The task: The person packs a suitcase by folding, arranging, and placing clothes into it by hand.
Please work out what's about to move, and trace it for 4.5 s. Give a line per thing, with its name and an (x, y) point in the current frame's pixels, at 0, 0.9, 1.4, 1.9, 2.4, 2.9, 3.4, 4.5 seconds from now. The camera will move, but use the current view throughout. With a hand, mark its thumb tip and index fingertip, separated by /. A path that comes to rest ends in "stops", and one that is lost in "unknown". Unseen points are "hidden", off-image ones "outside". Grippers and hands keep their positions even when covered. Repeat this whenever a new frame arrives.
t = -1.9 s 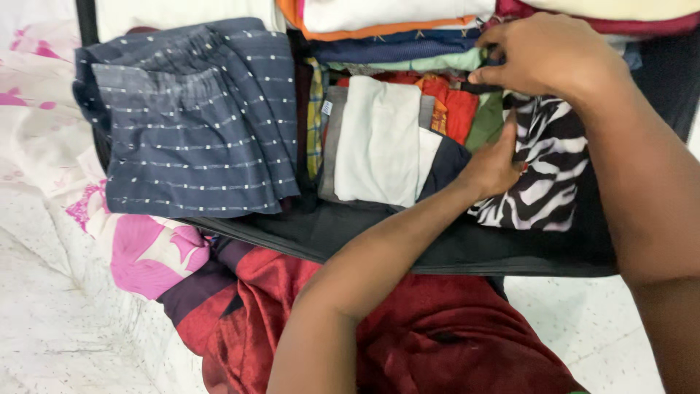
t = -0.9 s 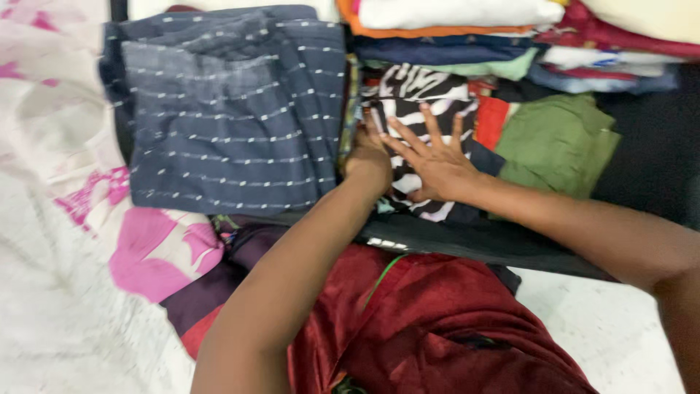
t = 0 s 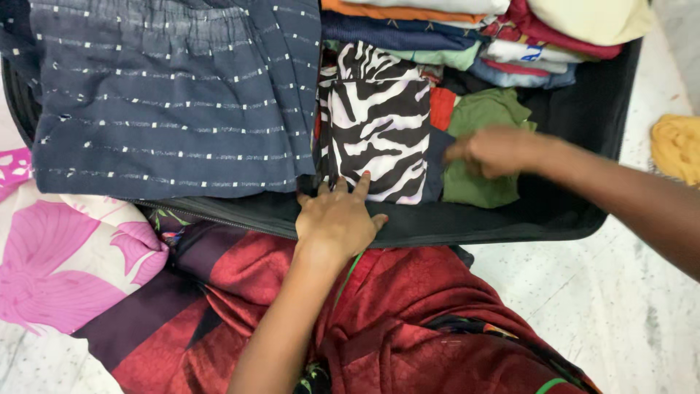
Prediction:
olive green garment: (487, 148) (598, 99) (384, 120) (387, 128) (381, 123) (386, 134) (378, 214) (378, 214)
pale green folded garment: hidden (496, 142) (496, 142) (496, 142) (496, 142) (496, 142) (479, 158) (482, 137)
left hand: (384, 219)/(363, 171) (382, 215)/(361, 163) (374, 216)/(348, 166) (363, 200)/(380, 185) (353, 192)/(351, 194) (390, 177)/(384, 170) (345, 147)/(381, 95) (344, 24)/(338, 34)
right hand: (482, 172)/(445, 163) (662, 67)/(666, 19) (366, 199)/(349, 167) (372, 184)/(343, 127) (406, 103)/(403, 98) (414, 179)/(400, 171) (481, 140)/(481, 132) (478, 111)/(453, 53)

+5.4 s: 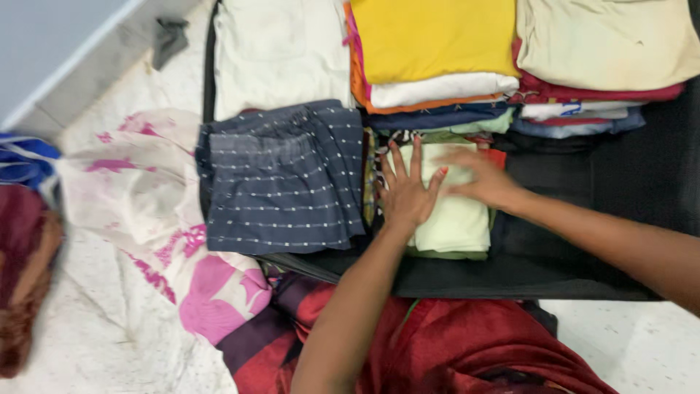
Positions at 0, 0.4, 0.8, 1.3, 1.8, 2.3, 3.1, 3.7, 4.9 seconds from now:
beige folded garment: (605, 42) (605, 42) (605, 42) (625, 33) (574, 106) (545, 225) (554, 218) stops
crimson folded garment: (591, 93) (591, 93) (591, 93) (591, 93) (591, 93) (591, 93) (591, 93) (616, 54) (557, 209)
left hand: (447, 171)/(416, 136) (443, 185)/(417, 144) (449, 192)/(420, 149) (451, 181)/(438, 146) (424, 143)/(476, 158) (493, 244)/(465, 190) (513, 225)/(513, 198) (546, 184)/(545, 182) (512, 237)/(488, 195)
right hand: (442, 197)/(432, 158) (441, 186)/(456, 170) (495, 209)/(512, 188) (552, 78)/(550, 52) (651, 112)/(603, 128) (592, 177)/(560, 179) (554, 115)/(578, 123) (600, 59)/(591, 67) (540, 123)/(535, 124)

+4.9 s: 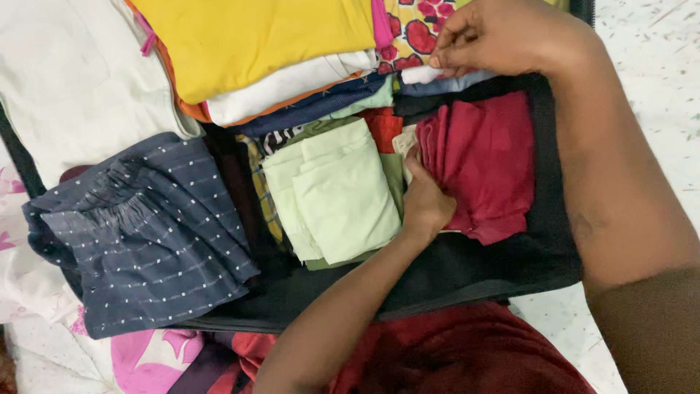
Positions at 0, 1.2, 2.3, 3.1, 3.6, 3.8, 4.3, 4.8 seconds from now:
crimson folded garment: (478, 166) (468, 171) (493, 232) stops
lime and red floral garment: (432, 27) (432, 27) outside (479, 174) (478, 146) (464, 180) (474, 115) (468, 171)
left hand: (448, 192)/(415, 148) (473, 218)/(472, 165) (440, 162)/(432, 118) (439, 142)/(409, 108) (417, 125)/(404, 93) (441, 130)/(386, 83) (446, 197)/(443, 183) (458, 206)/(454, 180)
right hand: (439, 64)/(438, 63) (476, 143)/(470, 131) (415, 74)/outside (459, 230)/(440, 210) (486, 204)/(471, 171) (486, 196)/(477, 163) (527, 203)/(498, 163) (531, 180)/(489, 137)

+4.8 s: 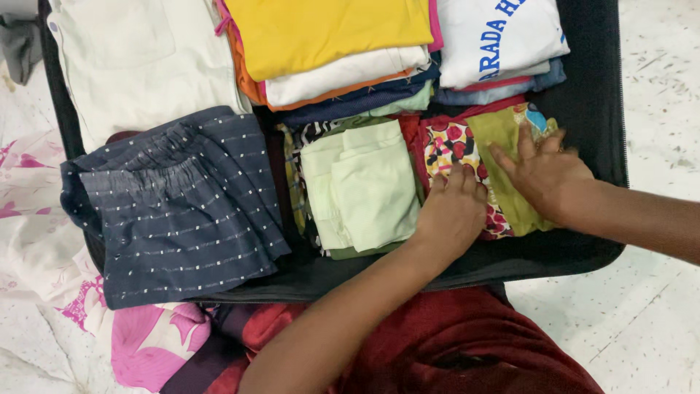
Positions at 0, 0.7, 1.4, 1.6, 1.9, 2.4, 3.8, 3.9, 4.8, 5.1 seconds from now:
lime and red floral garment: (487, 173) (489, 157) (489, 151) (494, 156) (490, 167) (490, 167) (490, 167) (490, 167) hidden hidden
white and blue lettered shirt: (500, 38) (500, 38) (500, 38) (500, 38) outside (513, 50) (490, 152) (494, 152) (485, 93) (485, 93)
grey folded shirt: hidden hidden hidden hidden hidden outside outside outside (489, 163) (497, 175)
left hand: (476, 205)/(473, 182) (491, 196)/(495, 163) (459, 201)/(477, 148) (434, 221)/(471, 158) (480, 208)/(469, 159) (410, 124)/(430, 120) (484, 218)/(474, 152) (489, 225)/(478, 153) (437, 127)/(425, 111) (473, 146)/(438, 98)
right hand: (539, 187)/(501, 148) (513, 175)/(512, 150) (518, 140)/(504, 122) (515, 147)/(497, 128) (486, 73)/(477, 8) (567, 121)/(563, 83) (505, 213)/(474, 142) (522, 222)/(484, 152) (500, 213)/(467, 178) (505, 206)/(482, 144)

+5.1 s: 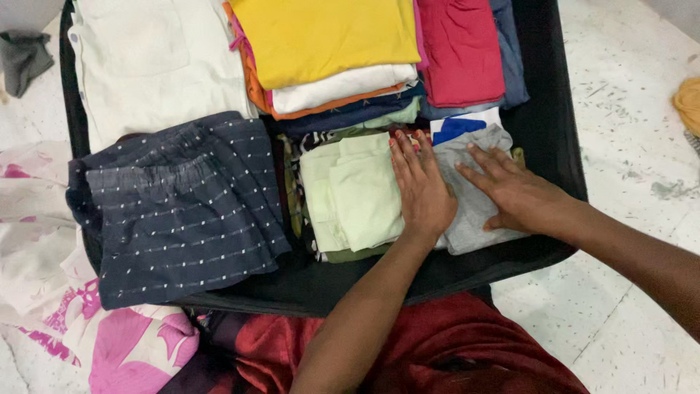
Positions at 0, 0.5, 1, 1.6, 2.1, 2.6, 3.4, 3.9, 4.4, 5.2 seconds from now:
bright pink folded garment: (462, 51) (462, 51) (458, 50) (477, 179) (453, 179) (469, 195) stops
faded blue jeans: (512, 60) (512, 60) (512, 60) (512, 60) (512, 60) (457, 52) (513, 92) (439, 252) (352, 219) (342, 201)
left hand: (453, 174)/(422, 132) (480, 250)/(445, 173) (492, 237)/(447, 173) (453, 174)/(417, 132) (478, 250)/(451, 169) (490, 245)/(470, 169) (427, 153)/(450, 149) (392, 196)/(417, 185) (307, 204)/(245, 162) (355, 260)/(325, 183)
right hand: (483, 229)/(459, 173) (495, 232)/(440, 161) (458, 112)/(429, 76) (498, 251)/(455, 216) (516, 240)/(461, 173) (429, 127)/(424, 87) (516, 48)/(516, 56) (477, 179)/(539, 133) (411, 191)/(410, 145) (375, 261)/(328, 184)

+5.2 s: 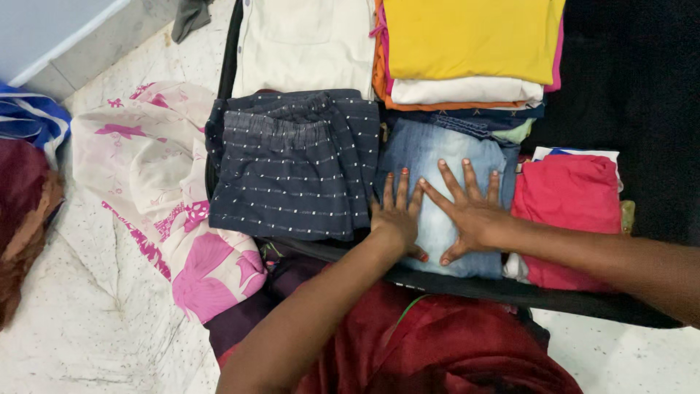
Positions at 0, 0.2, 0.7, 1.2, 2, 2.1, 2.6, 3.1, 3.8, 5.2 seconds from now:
faded blue jeans: (446, 197) (443, 197) (512, 163) stops
black folded garment: hidden (601, 90) (601, 90) (596, 91) (456, 161) (426, 200) (446, 196) (443, 202) stops
left hand: (424, 262)/(418, 181) (423, 251)/(416, 178) (486, 209)/(474, 153) (485, 200)/(473, 153) (348, 118)/(400, 128) (358, 127)/(392, 141) (425, 160)/(399, 111) (490, 245)/(509, 180) (497, 242)/(510, 182) (504, 222)/(502, 177)
right hand: (445, 269)/(423, 183) (442, 261)/(420, 181) (557, 134)/(564, 112) (542, 121)/(551, 105) (554, 247)/(504, 226) (494, 286)/(440, 259) (468, 200)/(469, 183) (573, 127)/(599, 125) (578, 119)/(629, 116) unknown

